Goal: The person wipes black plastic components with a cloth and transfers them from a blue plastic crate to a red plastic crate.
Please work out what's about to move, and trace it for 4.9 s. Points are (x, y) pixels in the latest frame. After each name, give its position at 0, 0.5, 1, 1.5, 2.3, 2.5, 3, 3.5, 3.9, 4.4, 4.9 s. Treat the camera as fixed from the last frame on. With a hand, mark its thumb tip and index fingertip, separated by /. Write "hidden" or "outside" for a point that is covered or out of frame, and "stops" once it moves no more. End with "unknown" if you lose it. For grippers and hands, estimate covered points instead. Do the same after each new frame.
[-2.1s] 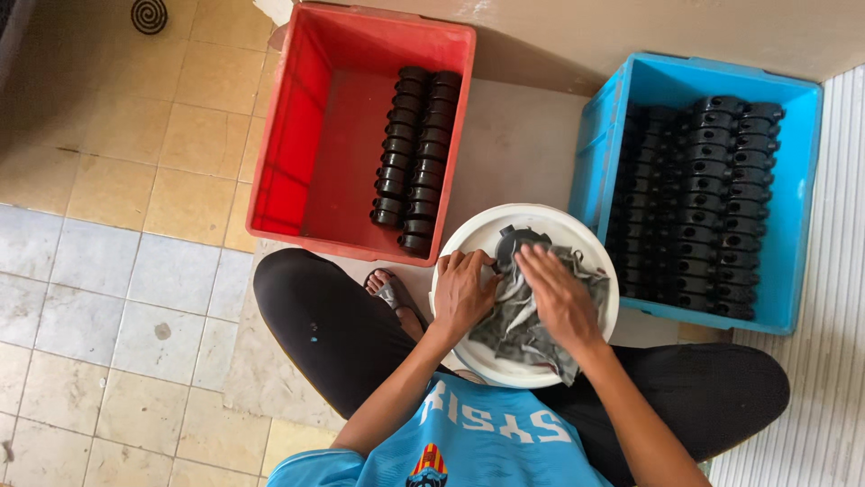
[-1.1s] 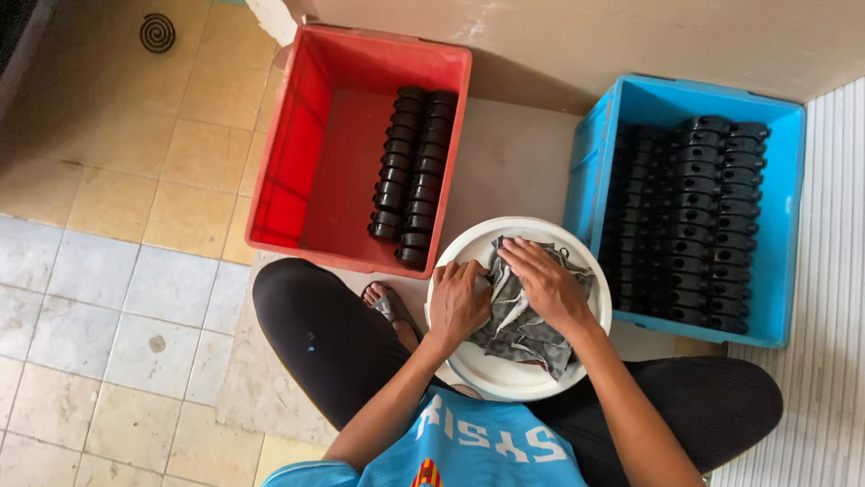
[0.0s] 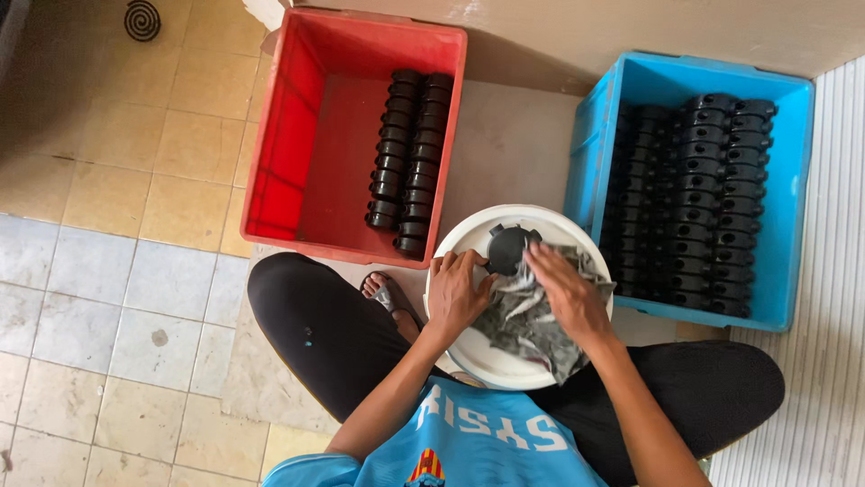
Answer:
grey patterned cloth: (543, 311) (540, 304) (533, 324) (535, 318) (521, 313) (523, 313) (553, 298) (548, 286) (547, 272) (550, 287) (553, 293)
right hand: (543, 276)/(524, 256) (533, 269)/(513, 248) (521, 299)/(503, 287) (532, 291)/(516, 273) (507, 300)/(505, 277) (525, 309)/(549, 270) (552, 288)/(544, 259) (508, 274)/(495, 248) (517, 256)/(500, 235) (522, 270)/(506, 247) (534, 276)/(521, 250)

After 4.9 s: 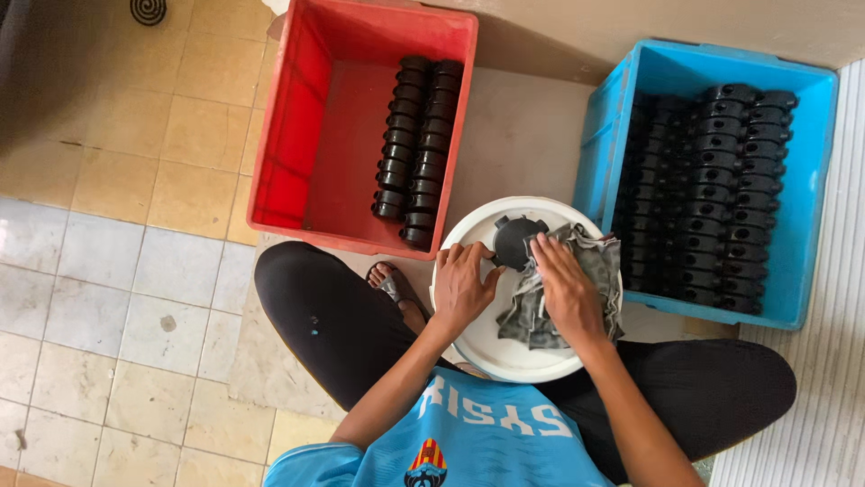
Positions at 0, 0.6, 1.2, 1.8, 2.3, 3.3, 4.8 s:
grey patterned cloth: (562, 287) (566, 310) (570, 309) (559, 302) (554, 302) (550, 289) (551, 311)
round black plastic component: (518, 242) (504, 248) (528, 255) (513, 261) (509, 257) stops
left hand: (501, 271)/(489, 257) (496, 268)/(481, 251) (545, 264)/(542, 237) (491, 282)/(487, 249) (489, 273)/(487, 252) stops
right hand: (543, 269)/(530, 243) (518, 306)/(512, 290) (547, 297)/(541, 283) (537, 282)/(540, 258) (510, 287)/(502, 267) (512, 267)/(501, 246) (503, 302)/(490, 282)

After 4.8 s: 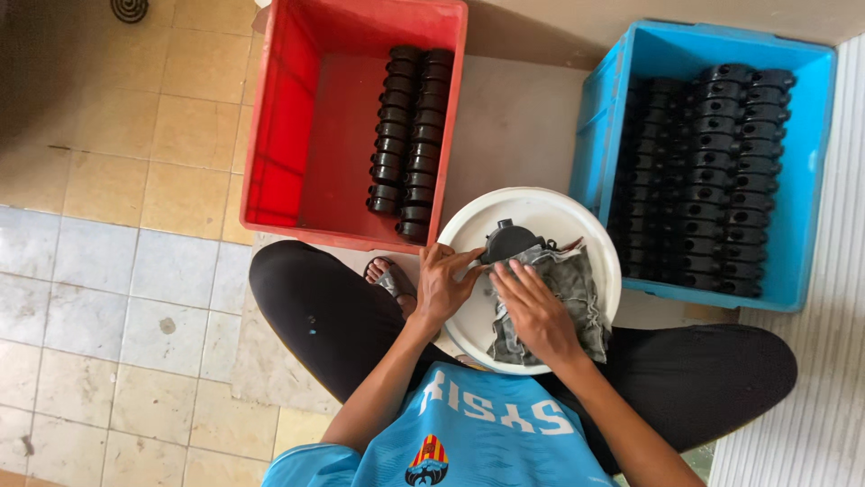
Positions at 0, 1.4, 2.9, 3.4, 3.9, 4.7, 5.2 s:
grey patterned cloth: (550, 303) (551, 283) (559, 298) stops
round black plastic component: (510, 246) (504, 246) (340, 183) (347, 187) (360, 210) (375, 214) (374, 206)
left hand: (484, 268)/(481, 249) (486, 265)/(482, 247) (346, 177)/(344, 172) (342, 172)/(348, 186) (372, 207)/(347, 210) (374, 230)/(367, 213) (364, 223)/(360, 204)
right hand: (501, 295)/(487, 276) (518, 257)/(510, 235) (395, 177)/(390, 156) (365, 188)/(382, 184) (390, 211)/(392, 206) stops

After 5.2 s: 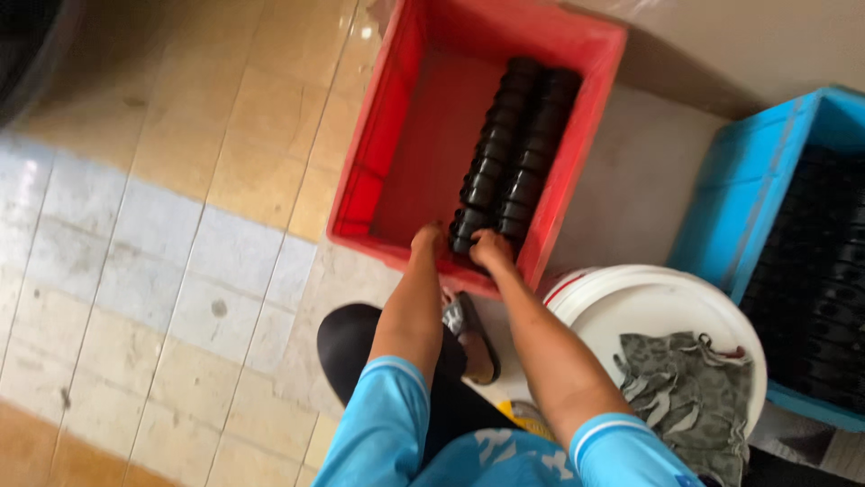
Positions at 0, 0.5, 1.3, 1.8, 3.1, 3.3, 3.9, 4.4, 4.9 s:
round black plastic component: (464, 241) (475, 256) stops
round black plastic component: outside outside outside outside outside outside outside outside (864, 149)
left hand: (441, 249)/(437, 225) (455, 181)/(443, 152) (809, 246)/(837, 228) outside/(862, 144) outside outside outside/(836, 149) (852, 152)/(826, 147) (852, 149)/(825, 142)
right hand: (475, 245)/(471, 238) (678, 205)/(656, 176) outside outside outside outside outside outside outside

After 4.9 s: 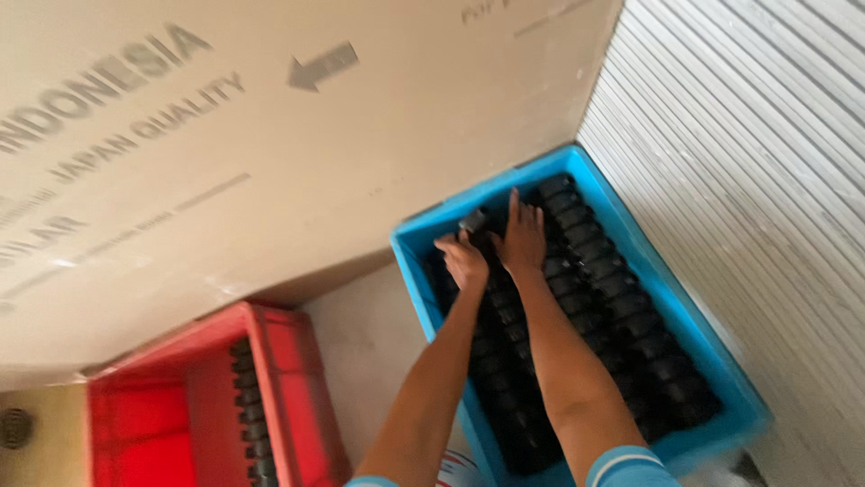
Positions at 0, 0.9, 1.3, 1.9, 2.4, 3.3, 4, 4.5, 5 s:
round black plastic component: (473, 223) (391, 287) outside outside outside outside outside outside outside
left hand: (461, 233)/(449, 238) (393, 275)/(381, 278) (308, 462)/(281, 459) outside outside outside outside outside outside
right hand: (491, 233)/(514, 189) (451, 263)/(443, 237) (338, 416)/(332, 383) outside outside outside outside outside outside

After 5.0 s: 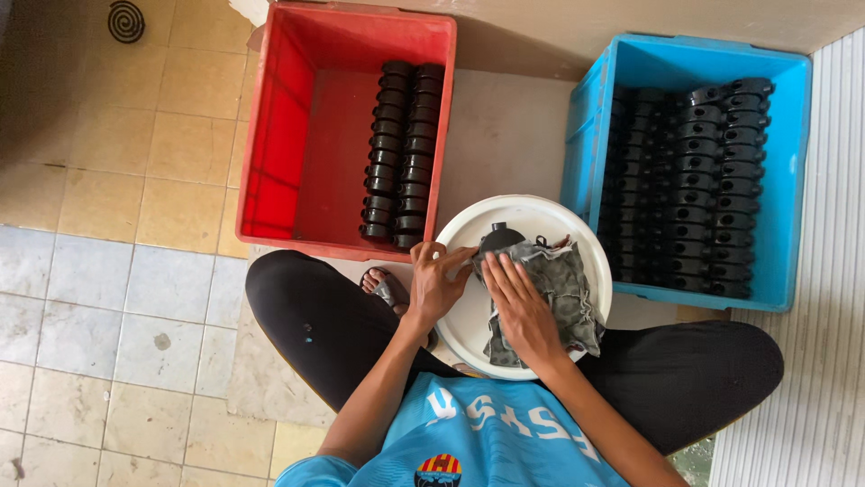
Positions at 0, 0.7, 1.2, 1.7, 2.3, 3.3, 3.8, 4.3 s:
grey patterned cloth: (543, 300) (552, 297) (549, 287) (556, 289) (545, 283) (547, 305) stops
right hand: (499, 293)/(480, 263) (527, 281)/(512, 255) (532, 274)/(506, 249) (534, 281)/(507, 258) (522, 261)/(504, 232) (524, 303)/(502, 278) (511, 291)/(489, 269) (518, 295)/(505, 269)

